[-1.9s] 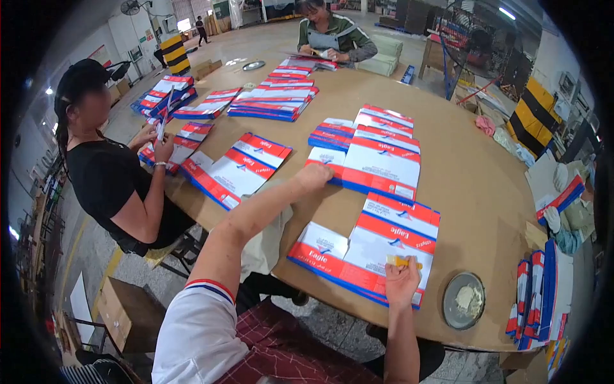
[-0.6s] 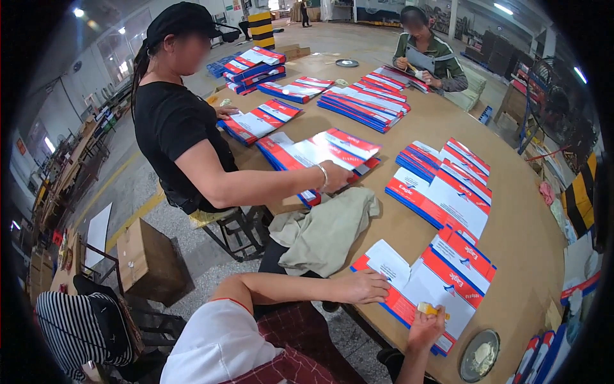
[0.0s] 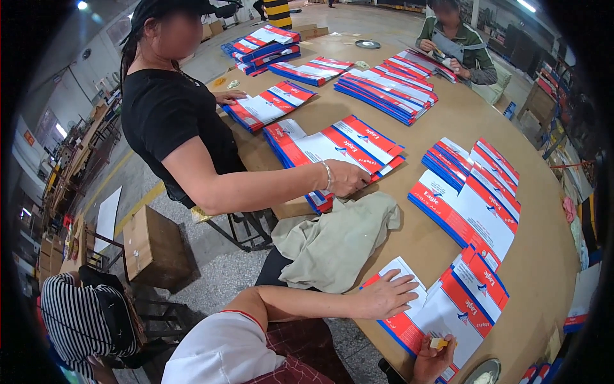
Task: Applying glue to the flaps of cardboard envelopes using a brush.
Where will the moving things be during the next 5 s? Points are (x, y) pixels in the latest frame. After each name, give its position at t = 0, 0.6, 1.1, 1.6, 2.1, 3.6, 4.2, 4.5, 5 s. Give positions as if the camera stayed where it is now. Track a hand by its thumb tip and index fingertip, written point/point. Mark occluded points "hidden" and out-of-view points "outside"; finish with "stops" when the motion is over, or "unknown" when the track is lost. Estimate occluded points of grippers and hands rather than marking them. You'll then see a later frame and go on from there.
yellow glue brush: (438, 343) (440, 344) (440, 342) (465, 365) (480, 340) hidden (491, 347) (454, 336) (451, 331)
stack of red, white and blue cardboard blanks: (449, 312) (449, 312) (449, 312) (442, 314) (441, 310) (473, 323) (449, 308) (444, 317) (449, 320)
left hand: (405, 309)/(414, 295) (406, 309)/(414, 295) (373, 326)/(409, 297) (376, 309)/(397, 278) (380, 301)/(395, 272) (390, 282)/(401, 257) (401, 296)/(399, 258) (397, 293)/(397, 253) (405, 303)/(414, 287)
right hand: (453, 342)/(448, 339) (457, 340)/(449, 340) (455, 342)/(451, 337) (466, 358)/(472, 351) (469, 331)/(477, 332) (507, 354)/(505, 345) (491, 335)/(493, 340) (442, 328)/(450, 328) (430, 326)/(439, 326)

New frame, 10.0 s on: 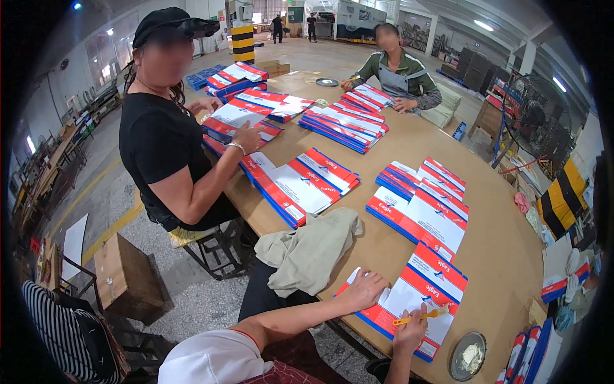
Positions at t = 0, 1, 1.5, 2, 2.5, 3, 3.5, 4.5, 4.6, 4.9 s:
right hand: (405, 316)/(412, 315) (404, 314)/(410, 315) (403, 314)/(410, 313) (445, 315)/(430, 305) (434, 311)/(427, 312) (431, 310)/(425, 308) stops

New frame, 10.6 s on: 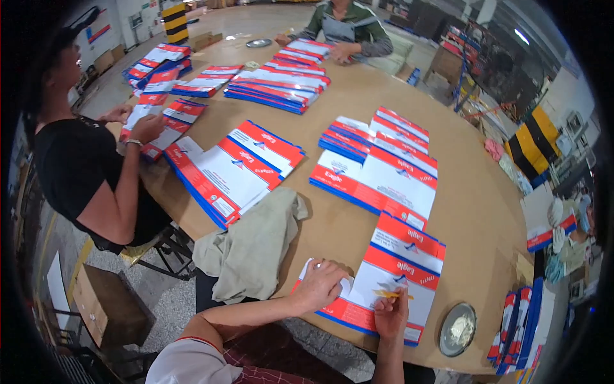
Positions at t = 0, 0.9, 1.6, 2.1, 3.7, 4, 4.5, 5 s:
yellow glue brush: (391, 294) (380, 307) (369, 316) (369, 314) (472, 350) (417, 314) (378, 283) (375, 283)
left hand: (336, 286)/(345, 279) (318, 290)/(327, 290) (316, 291)/(326, 291) (316, 292)/(327, 292) (316, 281)/(323, 282) (323, 285)/(328, 285) stops
right hand: (407, 290)/(398, 290) (380, 303)/(382, 306) (356, 311)/(366, 312) (361, 310)/(370, 313) (480, 347)/(472, 351) (429, 302)/(421, 313) (376, 274)/(374, 285) (374, 273)/(374, 285)

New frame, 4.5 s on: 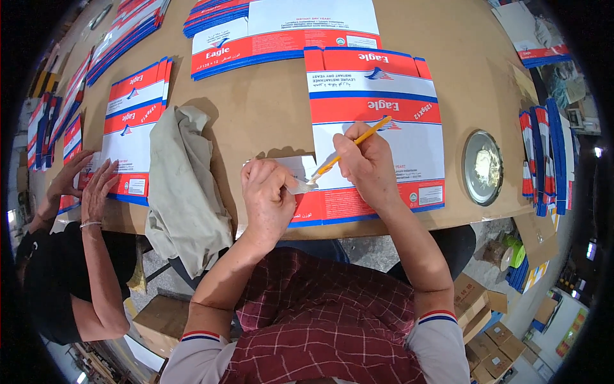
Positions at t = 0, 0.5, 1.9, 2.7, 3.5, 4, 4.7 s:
yellow glue brush: (349, 149) (345, 151) (341, 152) (399, 163) (361, 163) (362, 159) (359, 157)
left hand: (282, 186)/(287, 186) (284, 185)/(289, 187) (284, 186)/(290, 187) (292, 189)/(295, 187) (278, 201)/(287, 196) (275, 200)/(285, 194) (276, 197)/(285, 192)
right hand: (339, 138)/(347, 153) (336, 138)/(346, 154) (330, 145)/(340, 155) (402, 144)/(401, 154) (354, 151)/(355, 168) (357, 144)/(360, 164) (352, 144)/(352, 165)

